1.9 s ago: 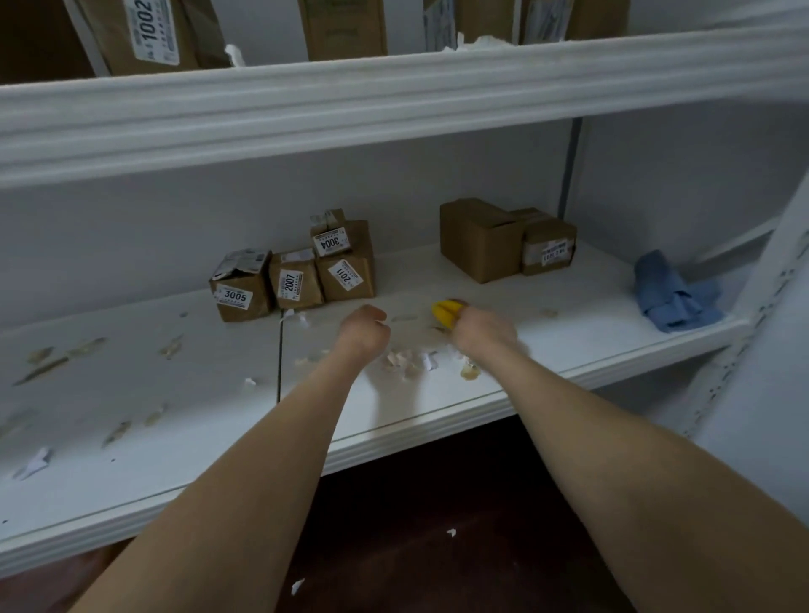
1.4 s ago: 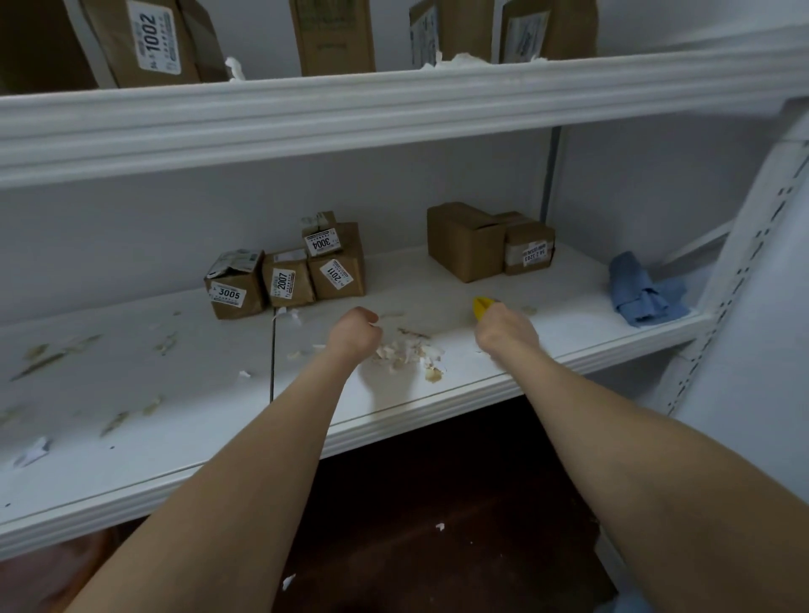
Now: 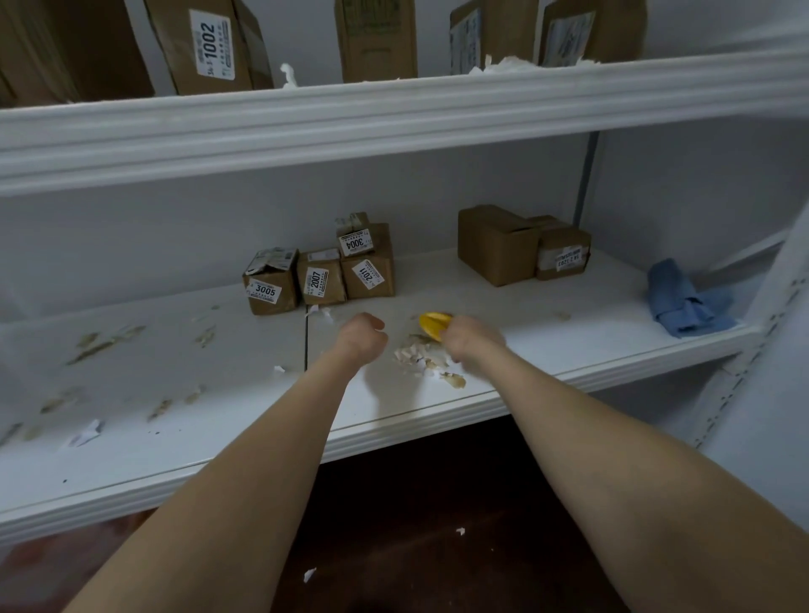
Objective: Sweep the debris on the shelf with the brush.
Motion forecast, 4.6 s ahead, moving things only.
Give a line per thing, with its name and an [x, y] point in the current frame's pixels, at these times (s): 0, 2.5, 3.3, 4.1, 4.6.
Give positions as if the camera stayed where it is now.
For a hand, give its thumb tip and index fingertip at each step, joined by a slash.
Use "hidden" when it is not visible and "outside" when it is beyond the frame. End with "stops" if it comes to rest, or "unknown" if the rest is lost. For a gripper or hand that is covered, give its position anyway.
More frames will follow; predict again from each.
yellow hand brush: [436, 325] [349, 332] [386, 312] [401, 331] [383, 339]
left hand: [379, 336]/[378, 324] [338, 356]/[339, 366] [368, 315]/[369, 323] [396, 355]/[399, 372] [392, 376]/[391, 368]
right hand: [445, 333]/[451, 344] [433, 302]/[429, 304] [446, 306]/[440, 314] [436, 329]/[445, 321] [447, 328]/[457, 323]

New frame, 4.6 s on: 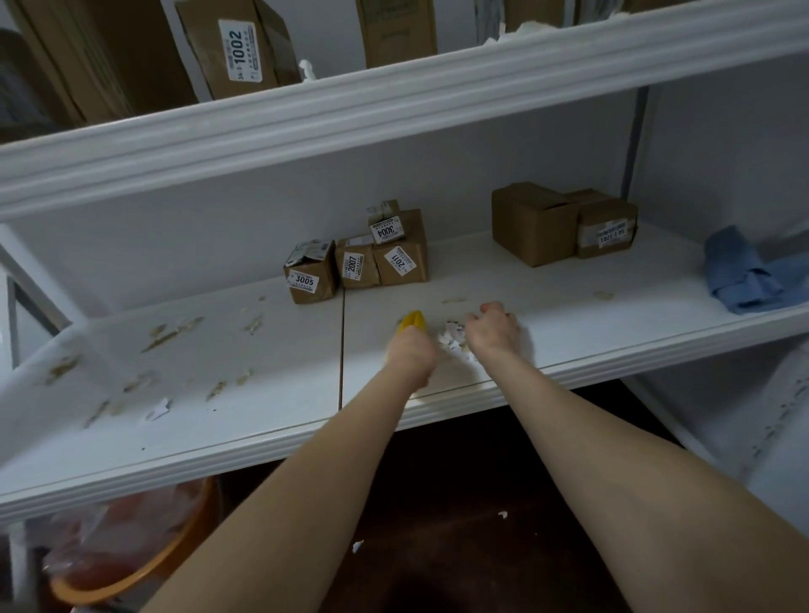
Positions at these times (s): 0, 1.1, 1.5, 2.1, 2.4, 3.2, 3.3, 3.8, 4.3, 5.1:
yellow hand brush: [412, 322] [425, 323] [403, 324] [373, 326] [401, 308] [275, 299] [264, 299] [221, 322] [188, 329] [78, 353]
right hand: [476, 310]/[488, 305] [478, 308]/[491, 302] [473, 312]/[491, 305] [470, 310]/[485, 300] [449, 304]/[457, 294] [310, 304]/[308, 314] [302, 305]/[301, 313] [262, 330]/[259, 339] [224, 333]/[226, 342] [109, 367]/[117, 362]

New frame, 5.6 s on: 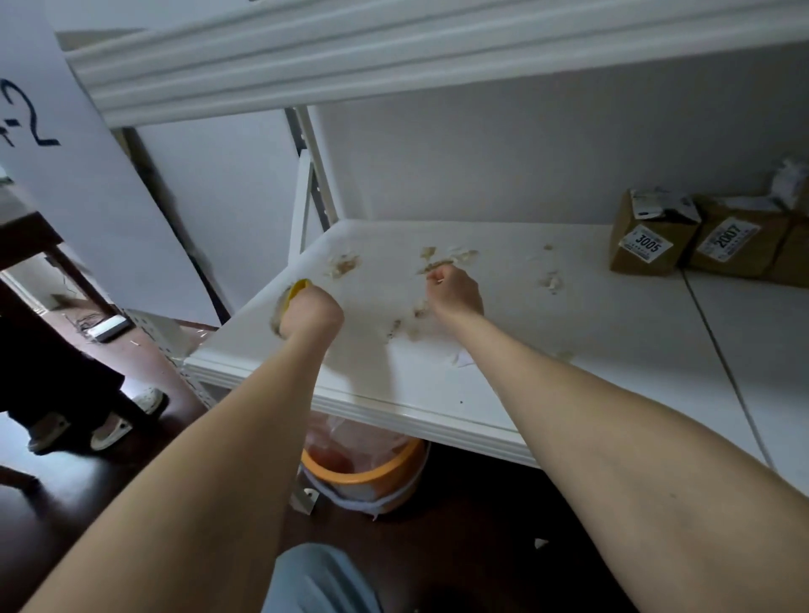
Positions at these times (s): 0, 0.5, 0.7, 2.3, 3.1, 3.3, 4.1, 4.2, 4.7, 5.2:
yellow hand brush: [292, 296] [371, 250] [315, 253] [463, 257] [417, 229] [474, 244] [423, 276] [446, 283] [257, 317] [405, 276]
brown and white debris scraps: [421, 297] [424, 295] [425, 297] [442, 309] [460, 311] [469, 309] [464, 309] [463, 314] [445, 323] [465, 316]
left hand: [314, 312]/[314, 307] [362, 269]/[361, 273] [320, 268]/[318, 261] [446, 260]/[448, 270] [415, 247]/[409, 232] [455, 257]/[462, 258] [411, 291]/[410, 293] [431, 289]/[433, 298] [286, 333]/[285, 329] [394, 298]/[390, 297]
right hand: [439, 278]/[431, 276] [448, 272]/[439, 272] [447, 268]/[437, 268] [488, 260]/[481, 256] [506, 257]/[500, 252] [514, 261]/[507, 256] [497, 286]/[488, 281] [494, 284]/[486, 281] [473, 287]/[462, 280] [500, 280]/[489, 275]

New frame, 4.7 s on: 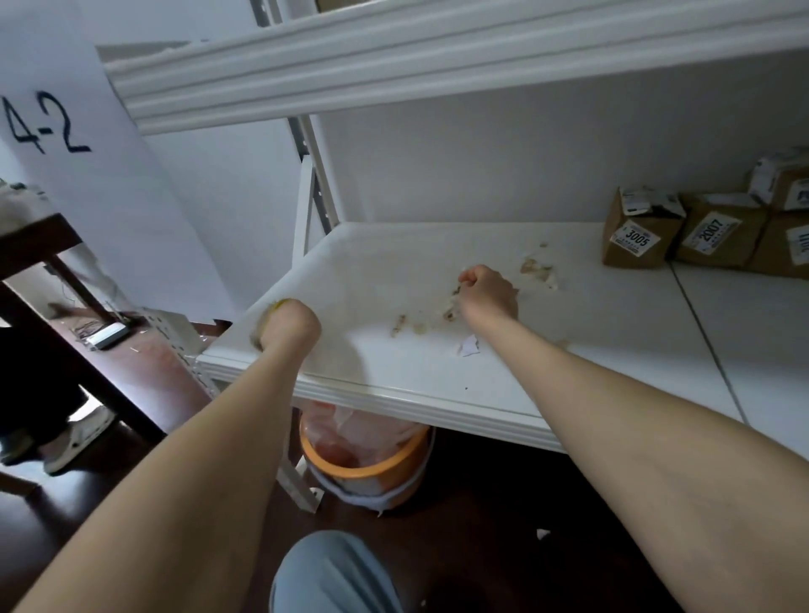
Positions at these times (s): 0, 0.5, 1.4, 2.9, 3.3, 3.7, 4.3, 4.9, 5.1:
yellow hand brush: [269, 313] [410, 272] [389, 289] [431, 268] [501, 273] [453, 289] [398, 302] [430, 297] [494, 297]
brown and white debris scraps: [449, 316] [469, 307] [540, 306] [540, 306] [544, 306] [543, 313] [531, 323] [531, 323] [538, 315]
left hand: [297, 328]/[295, 325] [401, 292]/[396, 292] [412, 317]/[398, 300] [424, 285]/[419, 285] [475, 278]/[478, 293] [461, 315]/[448, 289] [413, 324]/[405, 313] [436, 312]/[437, 298] [479, 303]/[479, 319]
right hand: [475, 281]/[464, 275] [501, 273]/[490, 270] [550, 279]/[536, 274] [591, 284]/[581, 278] [579, 288]/[565, 282] [581, 293]/[565, 289] [549, 308]/[531, 297] [577, 297]/[560, 294] [579, 297]/[561, 295]

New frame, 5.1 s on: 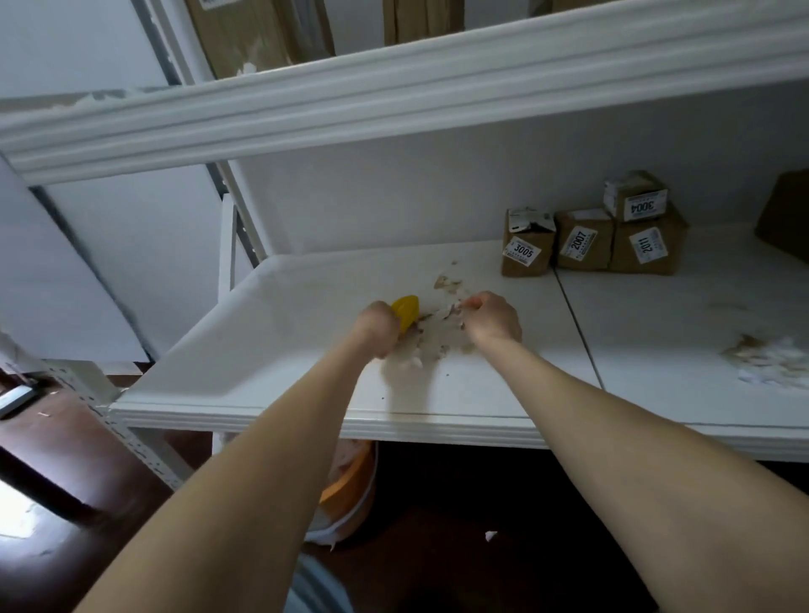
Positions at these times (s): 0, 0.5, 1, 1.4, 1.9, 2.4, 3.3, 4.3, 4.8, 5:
yellow hand brush: [403, 312] [438, 239] [455, 235] [435, 270] [445, 277] [450, 282] [425, 321] [420, 308] [492, 295] [434, 317]
brown and white debris scraps: [437, 324] [441, 333] [441, 333] [440, 336] [438, 339] [438, 339] [439, 350] stops
left hand: [390, 318]/[393, 333] [435, 271]/[444, 264] [397, 267]/[408, 260] [397, 274]/[406, 268] [395, 281]/[402, 270] [386, 295]/[395, 286] [384, 318]/[399, 319] [382, 310]/[391, 297] [374, 320]/[381, 307] [379, 324]/[387, 310]
right hand: [475, 305]/[463, 305] [433, 251]/[429, 263] [470, 245]/[469, 246] [452, 268]/[452, 277] [464, 277]/[466, 293] [463, 288]/[463, 291] [446, 323]/[446, 338] [440, 314]/[440, 326] [493, 299]/[504, 297] [452, 324]/[454, 338]

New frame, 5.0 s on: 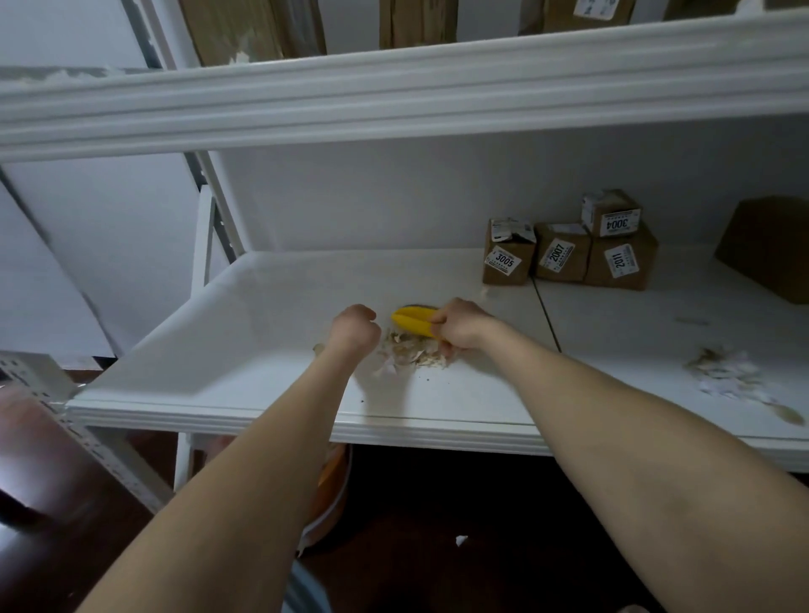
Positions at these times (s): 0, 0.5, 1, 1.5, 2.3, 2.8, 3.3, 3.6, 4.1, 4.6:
yellow hand brush: [416, 321] [449, 286] [444, 288] [412, 299] [343, 291] [384, 318] [373, 312] [396, 321] [358, 340] [365, 310]
brown and white debris scraps: [416, 353] [412, 351] [412, 351] [412, 351] [412, 351] [414, 352] [424, 359] [423, 358] [461, 371] [461, 371]
left hand: [361, 326]/[369, 313] [362, 324]/[372, 312] [362, 314]/[375, 303] [348, 317]/[360, 305] [332, 313]/[335, 316] [365, 321]/[368, 335] [360, 317]/[352, 323] [373, 323]/[369, 336] [360, 356]/[365, 372] [357, 337]/[345, 315]
right hand: [434, 329]/[435, 342] [461, 291]/[462, 296] [453, 296]/[458, 296] [433, 309]/[429, 321] [390, 297]/[389, 297] [447, 300]/[442, 304] [469, 305]/[459, 306] [462, 309]/[452, 311] [468, 320]/[457, 318] [491, 316]/[479, 318]

